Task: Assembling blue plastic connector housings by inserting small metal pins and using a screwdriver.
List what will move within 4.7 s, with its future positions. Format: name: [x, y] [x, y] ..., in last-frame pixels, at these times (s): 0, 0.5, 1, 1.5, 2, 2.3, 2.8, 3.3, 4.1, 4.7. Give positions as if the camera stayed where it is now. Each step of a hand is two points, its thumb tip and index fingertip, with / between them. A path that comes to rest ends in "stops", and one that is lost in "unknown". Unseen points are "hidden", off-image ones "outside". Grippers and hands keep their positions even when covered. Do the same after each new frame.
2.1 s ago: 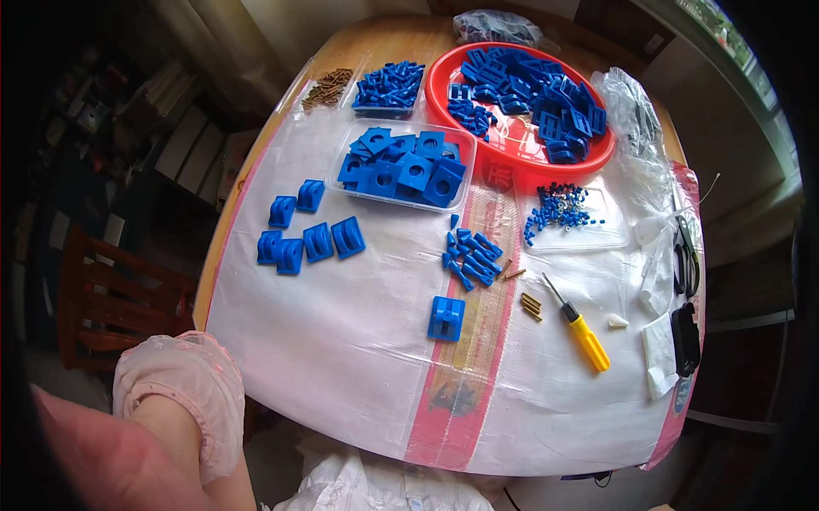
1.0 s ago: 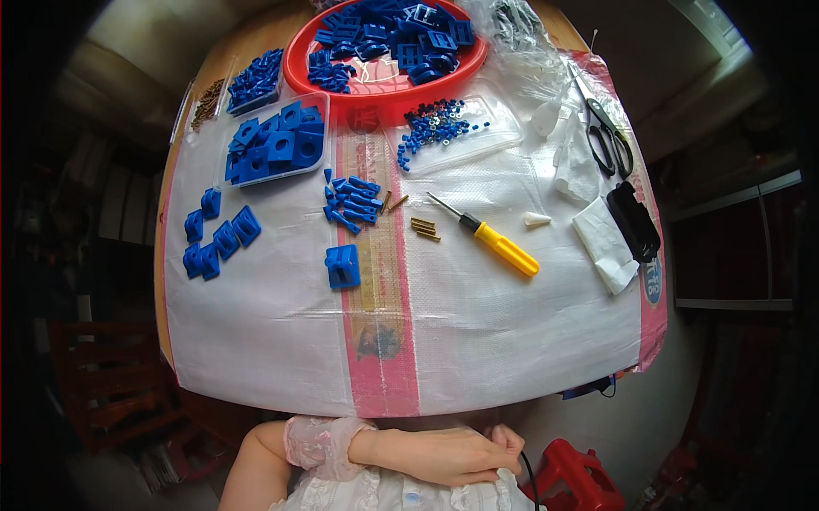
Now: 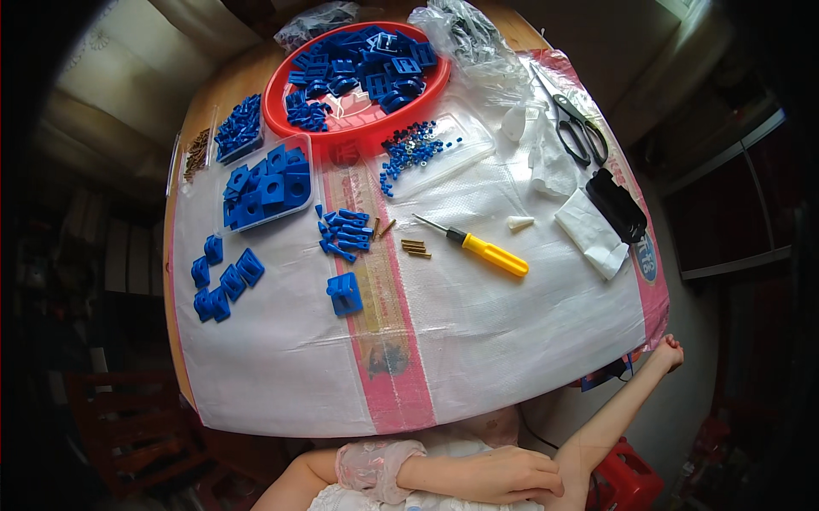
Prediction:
left hand: [539, 500]/[555, 493] [444, 492]/[473, 478] [427, 496]/[457, 484] [430, 489]/[455, 481] [451, 485]/[472, 478] [467, 483]/[483, 478] [469, 480]/[483, 474] [465, 483]/[480, 475] [386, 499]/[393, 492] [405, 495]/[409, 487]
right hand: [692, 344]/[689, 343] [664, 350]/[662, 360] [622, 347]/[602, 358] [618, 348]/[606, 358] [616, 351]/[604, 360] [611, 366]/[603, 366] [595, 381]/[587, 384] [502, 422]/[501, 402] [524, 435]/[519, 425] [631, 314]/[642, 304]

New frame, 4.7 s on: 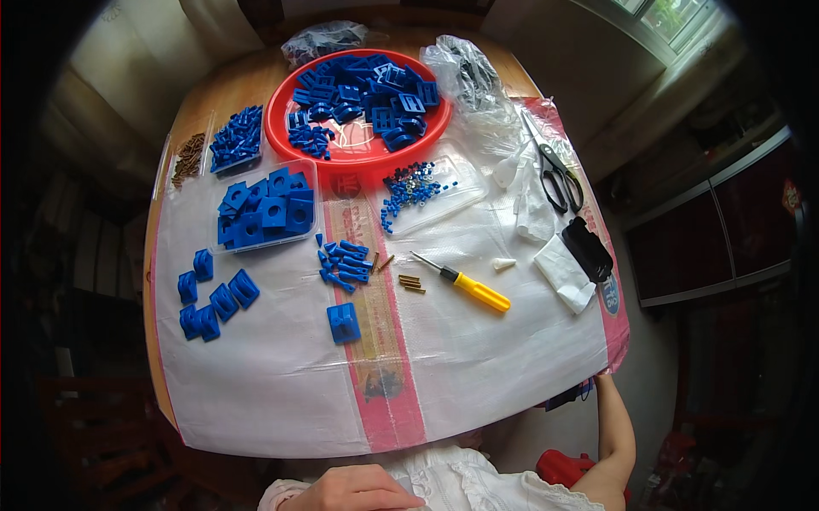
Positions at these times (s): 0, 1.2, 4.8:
right hand: [592, 339]/[602, 330] [556, 404]/[560, 378] outside

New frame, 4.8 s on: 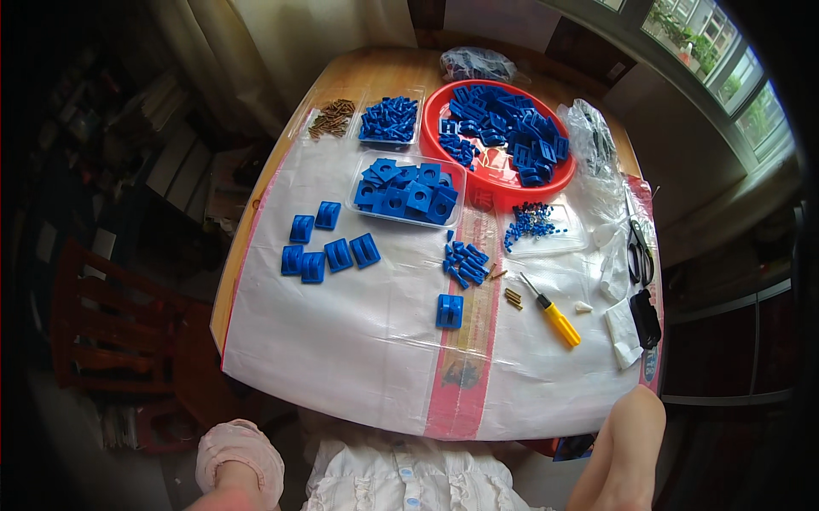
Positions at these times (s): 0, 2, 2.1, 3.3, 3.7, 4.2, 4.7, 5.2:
yellow-handled screwdriver: [553, 313] [555, 308] [555, 305] [507, 314] [505, 316] [503, 325] [504, 325] [542, 293]
blue connector housing with lever: [449, 312] [448, 287] [447, 287] [448, 289] [444, 292] [441, 301] [441, 301] [449, 289]
right hand: outside [553, 313]/[563, 303] [552, 311]/[562, 301] [505, 323]/[515, 309] [504, 325]/[514, 307] [500, 334]/[509, 320] [499, 334]/[508, 322] [526, 306]/[535, 294]

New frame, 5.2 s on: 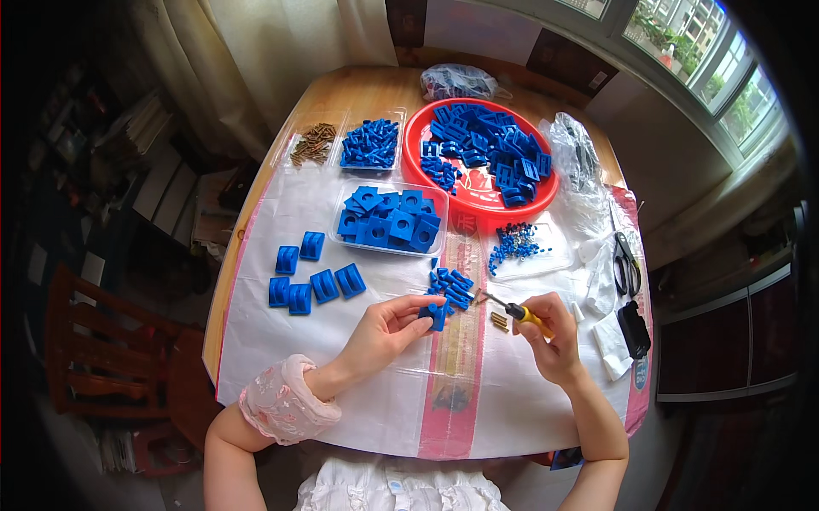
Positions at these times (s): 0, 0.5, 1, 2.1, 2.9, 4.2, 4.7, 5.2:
yellow-handled screwdriver: [526, 316] [490, 361] [485, 369] [487, 353] [483, 372] [474, 418] [495, 413] [507, 390]
blue connector housing with lever: [434, 316] [453, 350] [453, 355] [395, 283] [447, 357] [457, 356] [464, 365] [466, 369]
left hand: [432, 327]/[443, 300] [450, 366]/[460, 338] [450, 360]/[463, 345] [399, 295]/[396, 277] [449, 364]/[457, 352] [447, 342]/[474, 342] [455, 357]/[483, 348] [459, 363]/[484, 360]
right hand: [511, 327]/[520, 316] [462, 362]/[461, 344] [460, 366]/[461, 352] [479, 354]/[470, 334] [458, 367]/[460, 348] [465, 387]/[468, 383] [473, 388]/[478, 377] [475, 380]/[482, 367]

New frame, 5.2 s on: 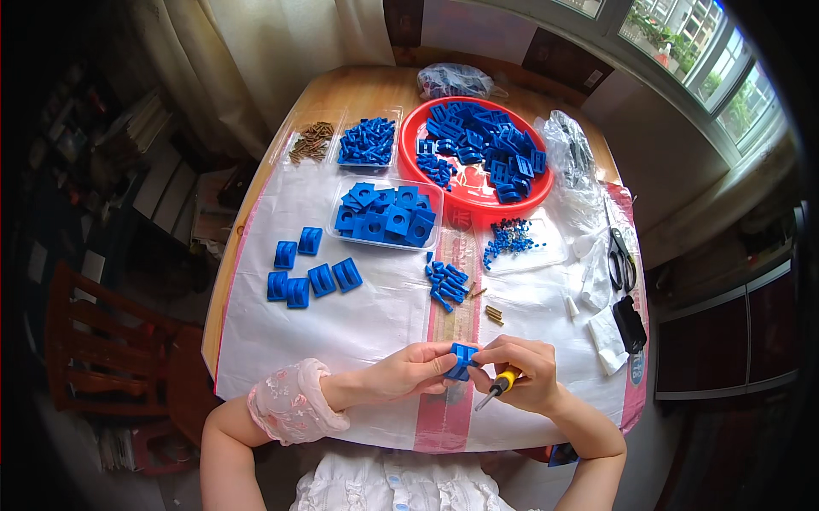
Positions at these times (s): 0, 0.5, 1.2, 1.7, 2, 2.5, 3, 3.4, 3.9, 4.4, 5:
yellow-handled screwdriver: [503, 382] [506, 373] [477, 369] [479, 367] [479, 365] [477, 366] [477, 363] [467, 362] [483, 339] [504, 326] [492, 349]
blue connector housing with lever: [462, 362] [467, 352] [396, 285] stops
blue connector housing: [347, 275] [347, 275] [347, 275] [347, 275] [347, 275] [347, 275] [347, 275] [343, 274] [385, 298] [453, 332] [437, 342]
clear tub of blue square plates: [385, 213] [385, 213] [385, 213] [387, 214] [382, 213] [369, 196] stops
left hand: [455, 355]/[481, 353] [460, 361]/[472, 331] [396, 283]/[394, 273] [374, 248]/[373, 235] [363, 241]/[354, 243] [356, 224]/[350, 226] [300, 260]/[300, 251] [350, 292]/[340, 262] [387, 319]/[388, 280] [455, 343]/[463, 319] [432, 316]/[444, 341]
right hand: [471, 372]/[478, 359] [474, 367]/[481, 355] [466, 370]/[454, 346] [466, 365]/[456, 347] [471, 363]/[458, 347] [473, 366]/[458, 349] [472, 364]/[459, 347] [466, 369]/[456, 350] [477, 345]/[473, 327] [486, 327]/[490, 318] [465, 351]/[469, 327]

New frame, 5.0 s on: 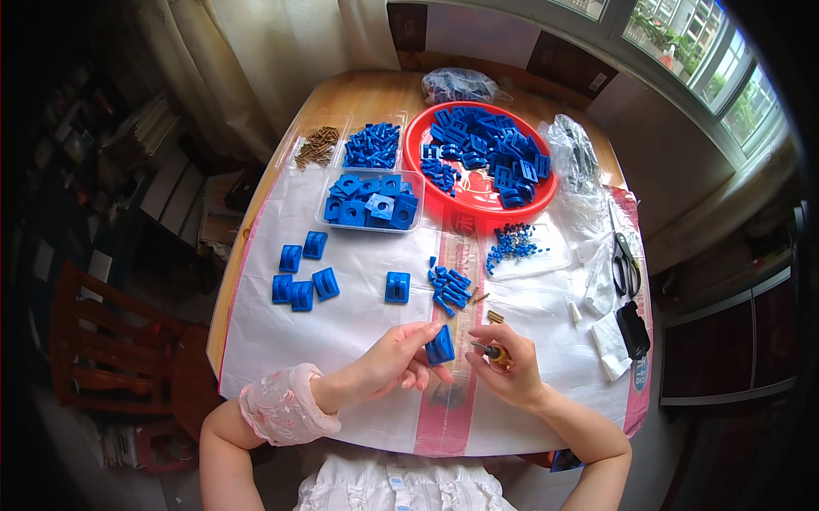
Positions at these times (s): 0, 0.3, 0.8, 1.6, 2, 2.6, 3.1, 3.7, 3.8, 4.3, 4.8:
yellow-handled screwdriver: [495, 354] [497, 342] [532, 338] [548, 346] stops
small blue plastic lever: hidden hidden hidden [458, 332] [458, 339] [437, 334] hidden hidden hidden [437, 340] [436, 340]
left hand: [436, 321]/[447, 346] [448, 345]/[429, 336] [431, 333]/[424, 321] [454, 337]/[458, 326] [453, 345]/[459, 333] [435, 366]/[440, 327] stops
right hand: [468, 356]/[473, 332] [478, 344]/[478, 325] [523, 346]/[532, 337] [485, 348]/[488, 324] [466, 358]/[468, 341] [450, 343]/[447, 333] [446, 341]/[444, 332] [441, 344]/[442, 338] [440, 345]/[441, 339] [427, 362]/[431, 343] [260, 422]/[257, 413]

